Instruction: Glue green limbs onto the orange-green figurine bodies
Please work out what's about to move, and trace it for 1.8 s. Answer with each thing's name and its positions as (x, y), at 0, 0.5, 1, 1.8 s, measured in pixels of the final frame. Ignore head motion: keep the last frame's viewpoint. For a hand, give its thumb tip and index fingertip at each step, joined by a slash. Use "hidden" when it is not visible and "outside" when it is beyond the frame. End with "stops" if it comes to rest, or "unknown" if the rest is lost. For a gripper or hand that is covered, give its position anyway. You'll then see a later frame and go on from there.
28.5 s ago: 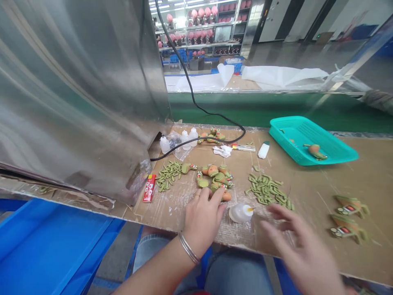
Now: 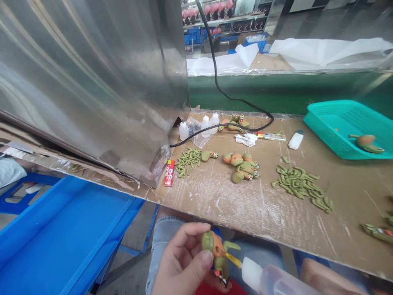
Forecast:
orange-green figurine: (217, 252) (215, 251) (205, 242) (169, 233)
clear glue bottle with yellow nozzle: hidden hidden (259, 193) (244, 192)
left hand: (212, 251)/(209, 229) (211, 250)/(208, 229) (201, 238)/(198, 223) (167, 229)/(166, 217)

